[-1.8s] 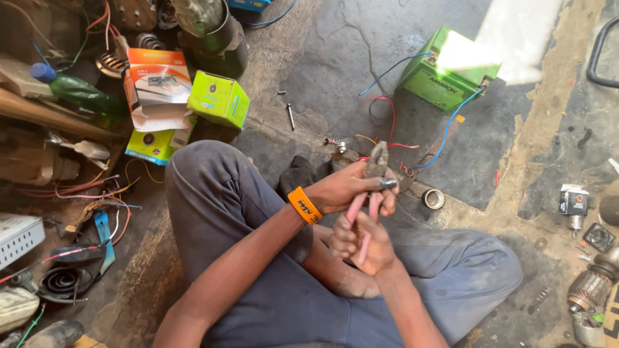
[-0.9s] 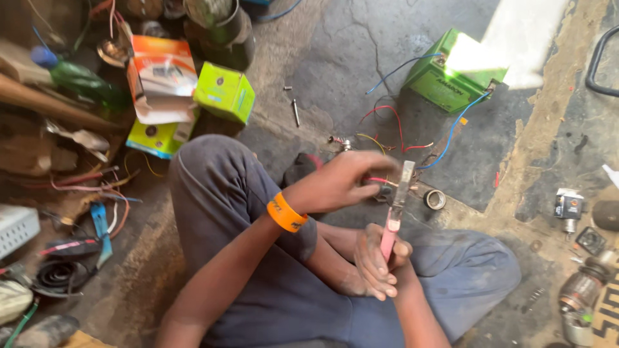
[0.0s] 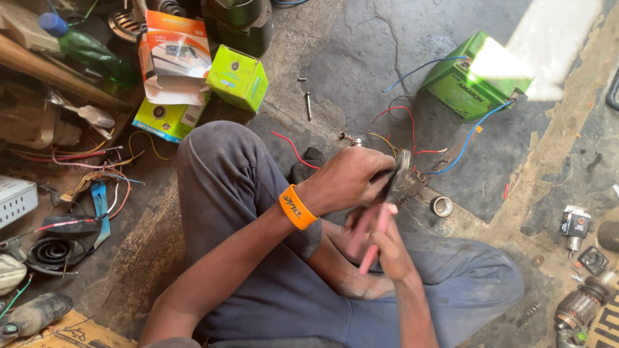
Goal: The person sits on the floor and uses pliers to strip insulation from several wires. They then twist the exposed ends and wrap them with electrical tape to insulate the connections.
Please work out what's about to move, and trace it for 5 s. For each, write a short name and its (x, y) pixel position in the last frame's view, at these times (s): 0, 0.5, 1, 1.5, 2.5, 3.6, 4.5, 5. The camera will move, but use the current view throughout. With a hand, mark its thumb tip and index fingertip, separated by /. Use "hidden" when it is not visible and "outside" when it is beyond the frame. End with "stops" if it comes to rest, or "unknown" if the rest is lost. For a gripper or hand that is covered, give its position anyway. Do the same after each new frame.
pink-handled pliers: (382, 206) (370, 206) (363, 210) (366, 215) (369, 211) (372, 217) (373, 208) (375, 209)
yellow wire: (388, 143) (378, 145) (368, 146) (366, 150) (370, 150) (372, 157) (374, 153) (375, 151)
short red wire: (295, 153) (283, 164) (272, 168) (276, 174) (281, 173) (289, 175) (357, 180) (295, 167)
left hand: (385, 177)/(385, 171) (365, 177)/(366, 180) (352, 181)/(354, 178) (352, 184)/(355, 179) (357, 185)/(353, 185) (360, 192)/(354, 189) (359, 189)/(365, 183) (363, 183)/(368, 184)
right hand: (370, 238)/(360, 217) (364, 238)/(350, 200) (350, 229)/(350, 208) (349, 220)/(355, 211) (356, 218)/(355, 213) (360, 226)/(356, 210) (360, 211)/(358, 199) (362, 212)/(357, 200)

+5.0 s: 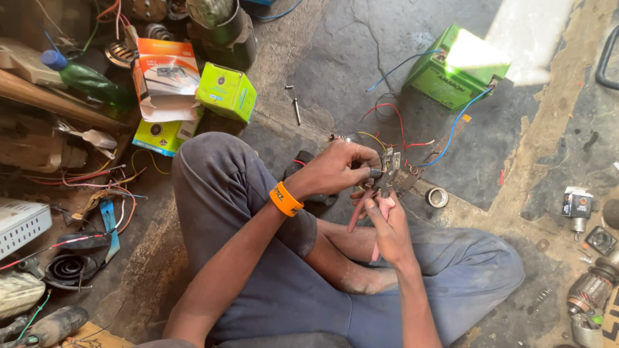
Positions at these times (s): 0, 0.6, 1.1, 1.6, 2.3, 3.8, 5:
yellow wire: (376, 140) (380, 140) (381, 140) (375, 160) (368, 188) (383, 143) (384, 142)
left hand: (367, 171)/(372, 172) (374, 173)/(374, 174) (372, 169)/(378, 171) (372, 160)/(372, 160) (379, 152)/(379, 148) (375, 162)/(379, 159) (370, 172)/(379, 167)
right hand: (369, 200)/(364, 190) (372, 200)/(369, 197) (373, 199)/(372, 195) (370, 201)/(373, 202) (375, 195)/(380, 189) (380, 208)/(375, 192) (374, 206)/(372, 206)

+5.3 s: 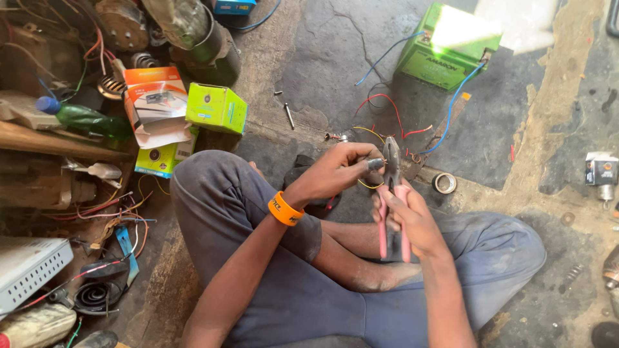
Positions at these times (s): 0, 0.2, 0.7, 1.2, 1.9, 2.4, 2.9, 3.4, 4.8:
pink-handled pliers: (393, 191) (376, 196) (347, 190) (347, 190) (347, 190) (347, 190) (347, 190) (347, 190) (381, 168)
yellow wire: (377, 135) (381, 141) (378, 143) (379, 150) (380, 155) (381, 155) (382, 156) (381, 156) (360, 202)
short red wire: (331, 203) (336, 201) (329, 201) (324, 201) (317, 196) (319, 200) (318, 196) (322, 203) (324, 202)
left hand: (379, 163)/(384, 173) (377, 160)/(388, 163) (369, 166)/(374, 168) (374, 166)/(368, 180) (371, 158)/(372, 165) (377, 169)/(376, 181) (365, 154)/(366, 151) (369, 158)/(373, 152) (346, 127)/(346, 124)
right hand: (385, 192)/(380, 188) (364, 192)/(372, 175) (385, 178)/(390, 150) (377, 178)/(375, 163) (433, 161)/(425, 180) (390, 176)/(390, 168) (401, 161)/(392, 161) (395, 171)/(396, 178) (382, 185)/(384, 151)

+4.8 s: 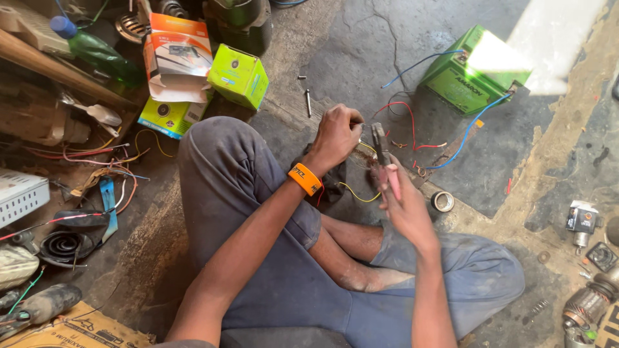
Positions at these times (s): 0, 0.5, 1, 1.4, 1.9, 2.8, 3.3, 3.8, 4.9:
pink-handled pliers: (388, 169) (381, 170) (381, 173) (403, 172) (343, 193) (351, 196) stops
yellow wire: (366, 198) (366, 198) (366, 198) (366, 198) (366, 198) (385, 174) (389, 176) (387, 178) (382, 138)
short red wire: (321, 193) (319, 201) (319, 199) (325, 181) (325, 185) hidden hidden hidden (402, 174)
left hand: (359, 124)/(359, 121) (359, 130)/(361, 127) (356, 126)/(359, 127) (358, 120)/(363, 117) (361, 127)/(370, 128) (371, 154)/(370, 143) (369, 166)/(369, 161) (376, 161)/(376, 158) (418, 147)/(422, 141)
right hand: (384, 187)/(391, 155) (379, 181)/(388, 152) (378, 181)/(371, 173) (394, 185)/(388, 174) (345, 217)/(344, 183) (430, 181)/(429, 198) (386, 177)/(386, 168) (438, 165)/(429, 177) (421, 181)/(418, 176)

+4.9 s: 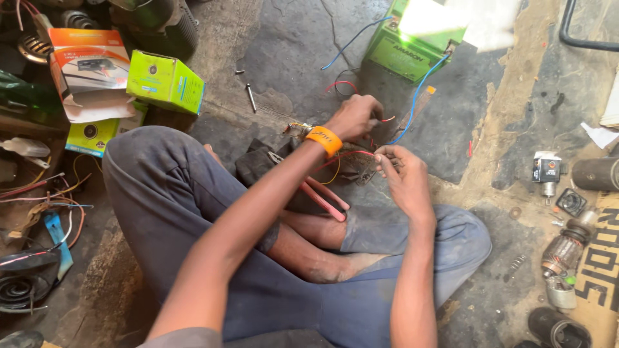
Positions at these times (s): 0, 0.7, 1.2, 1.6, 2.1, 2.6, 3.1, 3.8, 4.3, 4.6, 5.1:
long red wire: (354, 90) (359, 85) (334, 137) (343, 155) (331, 122) (327, 173) (333, 185) (339, 189) (343, 124) (305, 140) (338, 112)
short red wire: (360, 153) (350, 153) (360, 163) (368, 163) (341, 228) (359, 228) (353, 223) (355, 227) (336, 213) (334, 207) (327, 202)
left hand: (375, 123)/(378, 116) (345, 148)/(349, 143) (361, 154)/(364, 144) (364, 161)/(361, 150) (360, 175)/(379, 168) (360, 198)/(380, 179) (355, 211)/(360, 182) (363, 194)/(365, 179) (353, 184)/(350, 181) (350, 172)/(349, 187) (354, 179)/(357, 184)
right hand: (379, 157)/(376, 152) (366, 154)/(363, 148) (378, 159)/(375, 157) (383, 161)/(381, 155) (402, 182)/(400, 179) (407, 208)/(405, 205) (400, 208)/(398, 206) (398, 207)/(397, 206) (378, 184)/(372, 181) (371, 177)/(366, 174) (373, 177)/(371, 170)

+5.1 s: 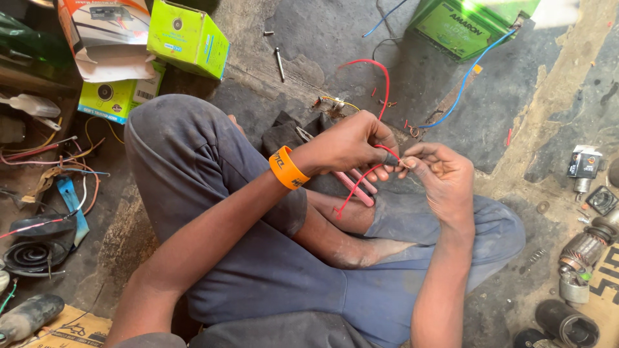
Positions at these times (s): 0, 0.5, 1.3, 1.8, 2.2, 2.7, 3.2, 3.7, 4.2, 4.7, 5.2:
long red wire: (387, 87) (402, 77) (376, 77) (392, 70) (425, 108) (403, 64) (378, 69) (404, 61) (371, 93) (388, 82) (419, 65)
short red wire: (358, 184) (314, 189) (337, 165) (324, 173) (327, 173) (332, 173) (336, 173) (330, 171) (324, 168) (312, 174) hidden
left hand: (393, 162)/(395, 167) (387, 158)/(400, 157) (390, 143)/(397, 147) (397, 152)/(398, 155) (393, 153)/(405, 147) (394, 140)/(404, 142) (396, 144)/(404, 153) (388, 144)/(403, 142) (391, 141)/(397, 149) (389, 149)/(399, 151) (390, 143)/(400, 137)
right hand: (410, 160)/(408, 152) (413, 156)/(405, 157) (402, 154)/(405, 136) (408, 151)/(406, 141) (414, 149)/(405, 153) (398, 153)/(407, 132) (413, 147)/(413, 139) (419, 149)/(416, 136) (407, 154)/(406, 142) (410, 154)/(414, 141) (412, 151)/(410, 147)

